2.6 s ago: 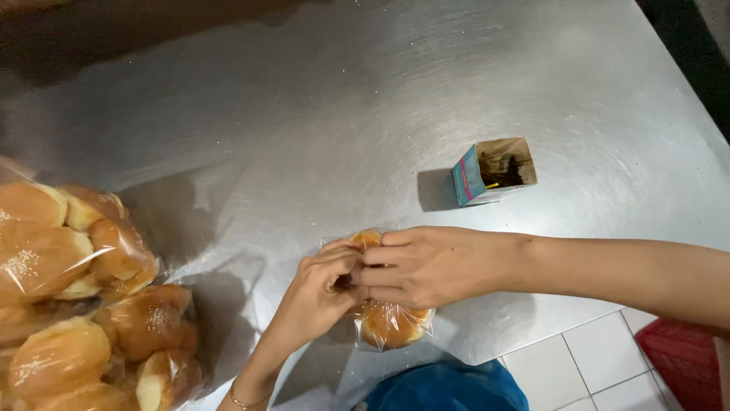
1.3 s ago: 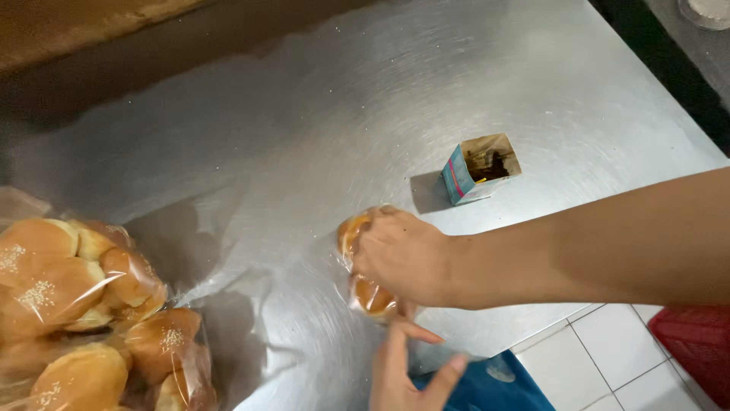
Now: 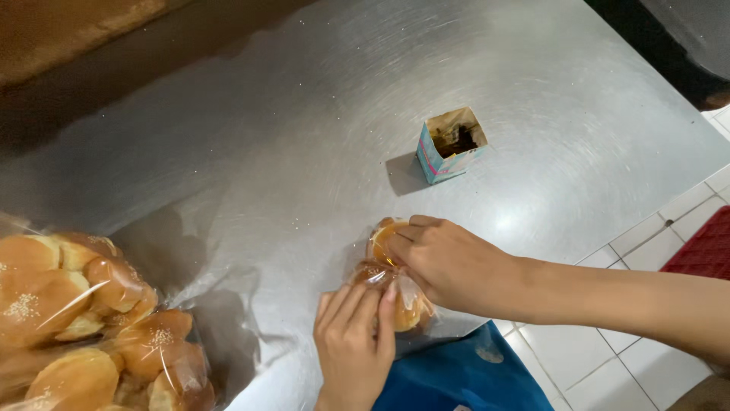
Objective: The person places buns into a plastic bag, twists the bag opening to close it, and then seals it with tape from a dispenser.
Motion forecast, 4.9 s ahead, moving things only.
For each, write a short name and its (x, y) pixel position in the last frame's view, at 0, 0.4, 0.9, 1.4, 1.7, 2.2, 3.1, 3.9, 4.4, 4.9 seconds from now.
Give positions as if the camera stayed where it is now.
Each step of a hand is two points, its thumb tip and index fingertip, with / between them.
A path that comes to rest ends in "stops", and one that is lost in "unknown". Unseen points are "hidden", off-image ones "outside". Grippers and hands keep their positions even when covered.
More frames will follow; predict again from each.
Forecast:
small clear plastic bag of buns: (394, 277) (409, 279) (392, 275) (379, 277) (379, 274) (387, 279) (386, 280) stops
gold twist tie: hidden hidden (374, 287) (370, 282) (379, 279) (384, 290) (381, 281) (383, 284) (387, 280) (382, 288)
left hand: (390, 289)/(387, 307) (420, 274)/(413, 283) (379, 283)/(381, 292) (377, 278)/(373, 289) (373, 287)/(374, 292) (373, 299)/(374, 306) (371, 274)/(365, 267) (376, 282)/(375, 288) (376, 284)/(380, 278) (381, 289)/(376, 291)
right hand: (402, 266)/(405, 266) (420, 276)/(429, 275) (392, 278)/(388, 274) (387, 278)/(386, 277) (391, 276)/(387, 277) (416, 257)/(414, 254) (385, 286)/(380, 280) (390, 284)/(386, 282) (396, 280)/(383, 270) (387, 282)/(380, 280)

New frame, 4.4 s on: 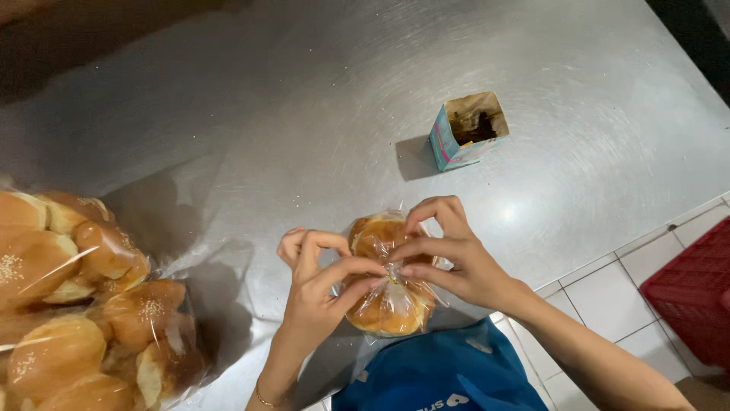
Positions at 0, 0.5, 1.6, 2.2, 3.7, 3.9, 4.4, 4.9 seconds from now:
small clear plastic bag of buns: (390, 274) (387, 276) (382, 274) (383, 279) (382, 274) (386, 270) (345, 275) (356, 314)
gold twist tie: (392, 273) (386, 281) (387, 270) hidden (380, 282) hidden hidden hidden
left hand: (380, 276)/(384, 270) (385, 281)/(378, 282) (377, 259)/(362, 242) (390, 278)/(383, 280) (380, 353)/(368, 293) (397, 291)/(383, 286) (330, 381)/(319, 376) (373, 300)/(352, 281)
right hand: (401, 274)/(388, 261) (392, 275)/(384, 272) (398, 262)/(397, 262) (384, 258)/(384, 268) (463, 228)/(455, 225) (429, 213)/(412, 209) (353, 178)/(355, 167) (333, 281)/(332, 271)

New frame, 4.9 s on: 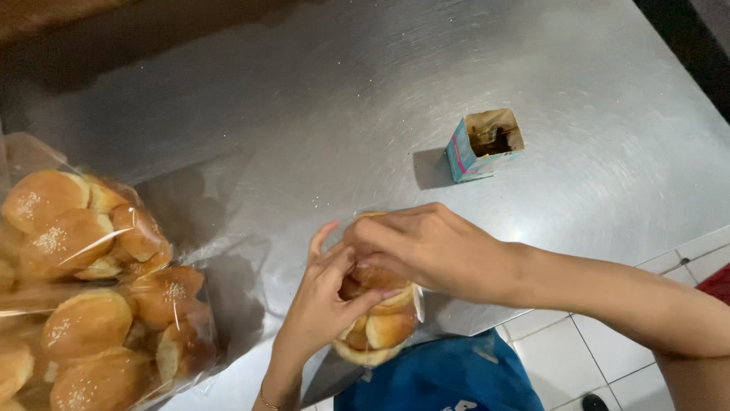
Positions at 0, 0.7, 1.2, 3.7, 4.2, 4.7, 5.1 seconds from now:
small clear plastic bag of buns: (376, 297) (379, 283) (368, 316) hidden (347, 288) (359, 295) (360, 289)
black tape dispenser with tape roll: hidden hidden hidden hidden (488, 105) (464, 113) (464, 113)
left hand: (391, 288)/(371, 269) (371, 250)/(367, 262) (376, 274)/(371, 292) unknown
right hand: (359, 261)/(359, 251) (388, 251)/(376, 242) (397, 272)/(390, 282) unknown

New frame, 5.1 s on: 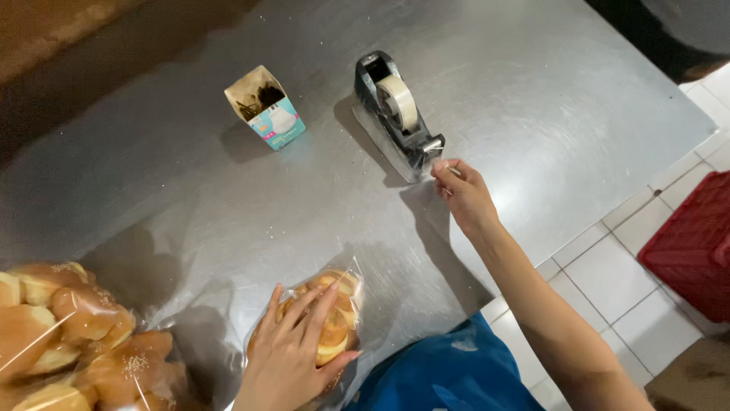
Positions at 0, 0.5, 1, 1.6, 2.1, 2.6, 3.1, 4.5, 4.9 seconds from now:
small clear plastic bag of buns: (313, 326) (308, 329) (300, 335) (294, 331) (282, 349) (306, 355) (323, 347) (318, 321) (316, 321)
left hand: (360, 356)/(334, 291) (355, 360)/(344, 329) (353, 360)/(341, 331) (309, 353)/(285, 301) (307, 355)/(291, 314) (294, 317)/(293, 330) (322, 289)/(324, 288) (374, 310)/(345, 254) (368, 315)/(335, 261)
right hand: (436, 167)/(443, 169) (393, 245)/(378, 237) (327, 295)/(321, 274) (348, 280)/(332, 262) (289, 316)/(298, 309) (299, 326)/(288, 314) (348, 279)/(347, 294) (418, 141)/(420, 148) (442, 176)/(445, 183)

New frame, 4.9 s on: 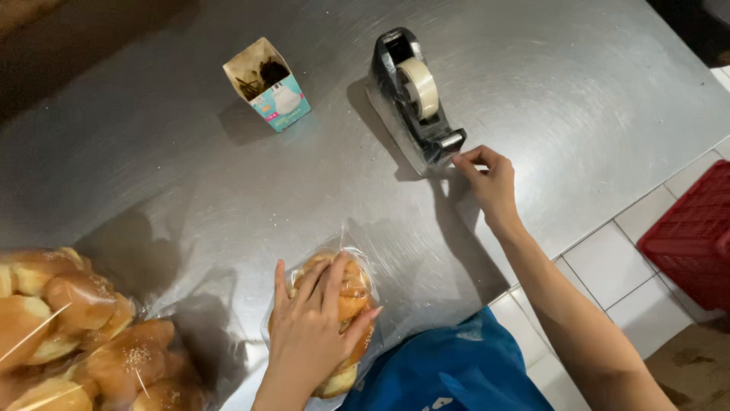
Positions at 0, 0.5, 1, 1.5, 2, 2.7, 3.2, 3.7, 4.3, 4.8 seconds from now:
small clear plastic bag of buns: (327, 317) (321, 320) (320, 323) (319, 327) (320, 322) (305, 350) (323, 352) (339, 329) (348, 313) (345, 304)
left hand: (381, 310)/(346, 255) (376, 347)/(365, 310) (375, 349)/(361, 316) (374, 349)/(359, 317) (363, 345)/(348, 310) (328, 335)/(315, 290) (318, 306)/(316, 318) (344, 296)/(341, 306) (332, 245)/(313, 211) (399, 297)/(371, 241)
right hand: (457, 161)/(459, 170) (364, 283)/(370, 293) (343, 282)/(353, 287) (334, 296)/(344, 285) (383, 290)/(343, 273) (315, 307)/(316, 301) (323, 309)/(323, 304) (368, 286)/(365, 280) (360, 251)/(364, 261) (365, 258)/(364, 256)

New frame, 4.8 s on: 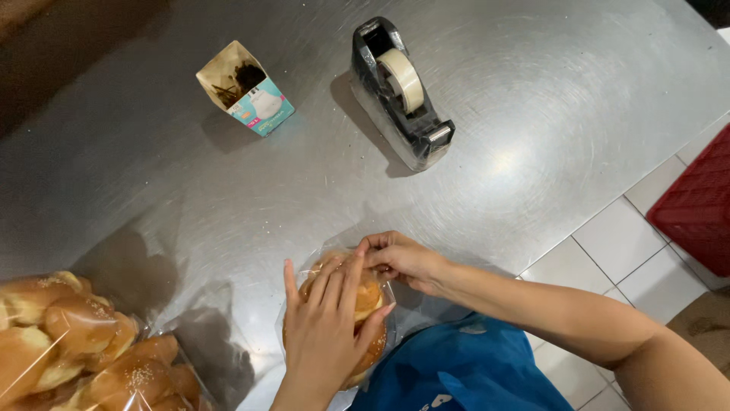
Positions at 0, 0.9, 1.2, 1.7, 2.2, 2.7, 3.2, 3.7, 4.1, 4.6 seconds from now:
small clear plastic bag of buns: (340, 314) (342, 320) (330, 318) (328, 324) (329, 323) (329, 327) (264, 261) (266, 253) (272, 250) (235, 223)
gold twist tie: hidden hidden hidden hidden hidden hidden (237, 247) (252, 230) hidden hidden
left hand: (393, 305)/(361, 250) (385, 326)/(360, 272) (383, 347)/(372, 314) (385, 349)/(368, 313) (380, 361)/(355, 306) (302, 392)/(285, 379) (247, 258)/(222, 244) (252, 251)/(249, 225) (255, 228)/(247, 228) (179, 186)/(170, 192)
right hand: (359, 262)/(359, 261) (458, 161)/(463, 171) (390, 255)/(394, 264) (355, 280)/(359, 271) (386, 295)/(357, 270) (404, 308)/(356, 263) (388, 250)/(376, 190) (390, 265)/(372, 230) (396, 263)/(381, 232) (394, 261)/(381, 232)

